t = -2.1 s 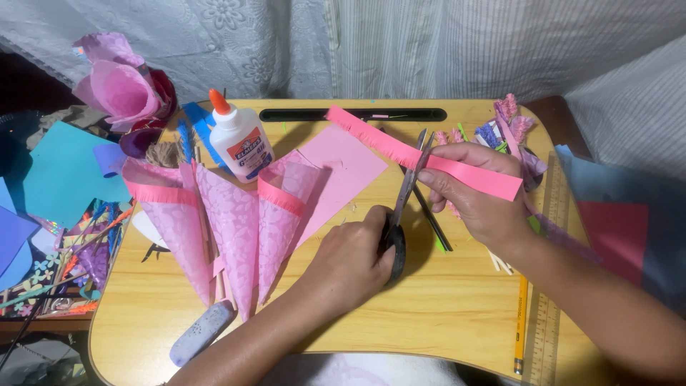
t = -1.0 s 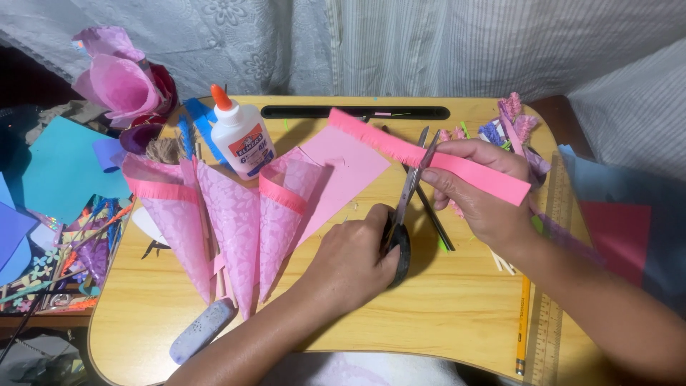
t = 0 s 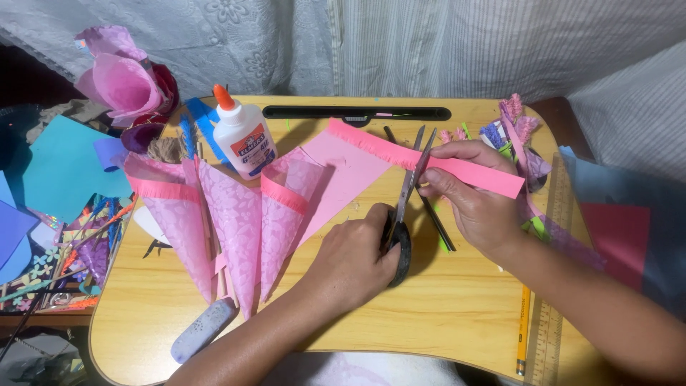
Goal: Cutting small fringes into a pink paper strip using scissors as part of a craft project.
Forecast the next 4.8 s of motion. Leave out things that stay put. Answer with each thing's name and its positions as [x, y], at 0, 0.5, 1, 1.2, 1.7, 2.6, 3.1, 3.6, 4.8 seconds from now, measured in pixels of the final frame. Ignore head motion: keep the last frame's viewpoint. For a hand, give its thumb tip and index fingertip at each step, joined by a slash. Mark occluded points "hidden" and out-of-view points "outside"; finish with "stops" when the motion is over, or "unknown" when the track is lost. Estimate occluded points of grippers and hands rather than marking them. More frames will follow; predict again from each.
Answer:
right hand: [428, 172]/[434, 155] [436, 171]/[445, 153] [437, 168]/[448, 152] [436, 168]/[447, 154] [432, 169]/[443, 157] [435, 171]/[448, 157] stops

